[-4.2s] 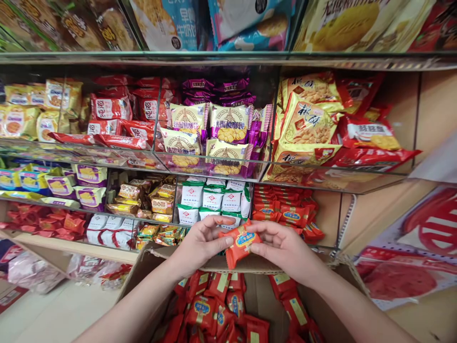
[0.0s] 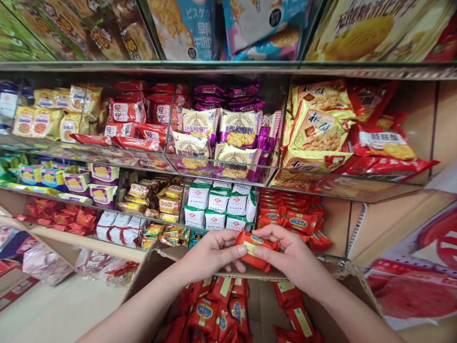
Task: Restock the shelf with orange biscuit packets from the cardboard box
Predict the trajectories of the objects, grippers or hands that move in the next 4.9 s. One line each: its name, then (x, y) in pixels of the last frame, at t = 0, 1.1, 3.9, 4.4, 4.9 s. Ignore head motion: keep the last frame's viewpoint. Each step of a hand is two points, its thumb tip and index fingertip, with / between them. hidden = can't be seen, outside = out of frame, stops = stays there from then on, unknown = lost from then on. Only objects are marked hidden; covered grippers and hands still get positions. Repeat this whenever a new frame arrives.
orange biscuit packet: (256, 250) (247, 241) hidden hidden hidden
left hand: (249, 250)/(253, 249) (245, 247)/(241, 231) (249, 252)/(244, 252) (245, 252)/(243, 250) (244, 251)/(242, 248)
right hand: (254, 248)/(252, 238) (255, 244)/(259, 227) unknown

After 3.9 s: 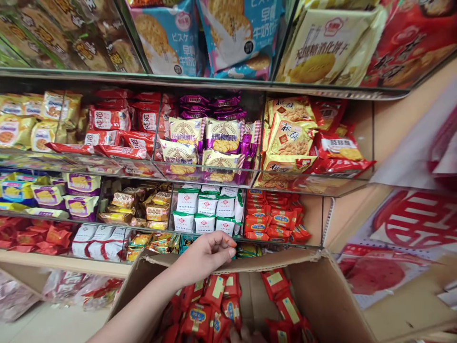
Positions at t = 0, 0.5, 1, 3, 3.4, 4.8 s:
orange biscuit packet: hidden hidden (230, 315) (256, 198) stops

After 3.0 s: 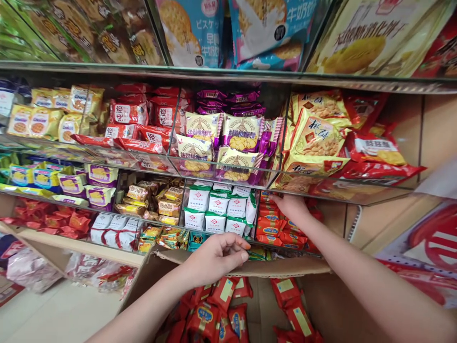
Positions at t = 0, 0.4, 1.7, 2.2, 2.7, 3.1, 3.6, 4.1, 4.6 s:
orange biscuit packet: hidden hidden hidden hidden hidden (244, 263) (247, 245) (255, 244) (271, 201)
left hand: (251, 257)/(248, 254) (253, 256)/(252, 255) (254, 259)/(251, 256) (251, 258)/(249, 256) (252, 256)/(248, 254) (229, 228)/(247, 249) (239, 236)/(242, 225) (243, 239)/(244, 226) (248, 246)/(246, 244)

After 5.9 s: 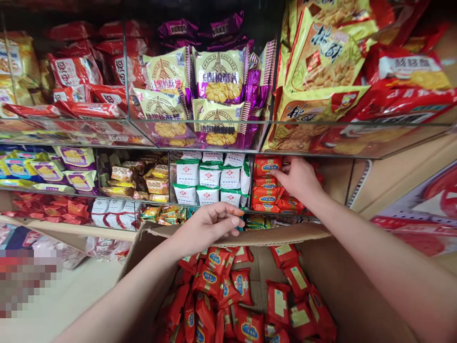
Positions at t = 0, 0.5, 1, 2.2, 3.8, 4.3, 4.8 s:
left hand: (242, 221)/(242, 218) (243, 222)/(243, 219) (243, 224)/(243, 221) (242, 222)/(248, 217) (273, 257)/(291, 257) (216, 295)/(235, 271) (229, 303)/(244, 276)
right hand: (271, 171)/(277, 165) (271, 168)/(279, 174) (270, 169)/(280, 173) (268, 168)/(280, 177) (295, 304)/(294, 306) (251, 333)/(258, 309) (260, 333)/(255, 323)

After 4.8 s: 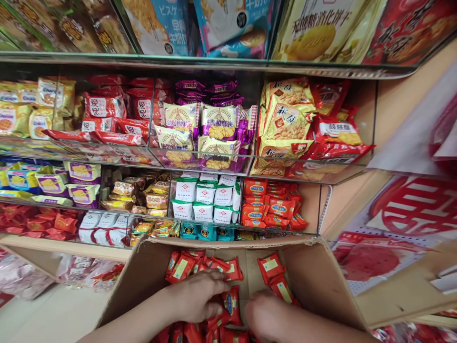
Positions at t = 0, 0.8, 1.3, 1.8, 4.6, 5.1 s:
orange biscuit packet: hidden (261, 223) (248, 226) (252, 231) (275, 191) hidden
left hand: (219, 317)/(235, 290) (249, 223)/(250, 217) (243, 232)/(241, 212) (247, 235)/(245, 215) (249, 235)/(247, 235) (248, 237)/(245, 234)
right hand: outside (260, 228)/(258, 220) (260, 233)/(258, 220) (257, 238)/(255, 212) (276, 191)/(275, 186) unknown

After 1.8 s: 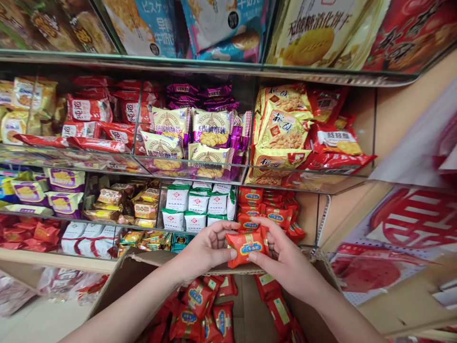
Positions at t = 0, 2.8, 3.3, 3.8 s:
orange biscuit packet: (248, 247) (273, 200) hidden hidden
left hand: (242, 253)/(240, 229) (244, 254)/(242, 250) (242, 256)/(240, 250) (239, 253)/(238, 247)
right hand: (253, 255)/(251, 224) (274, 201)/(273, 195) unknown

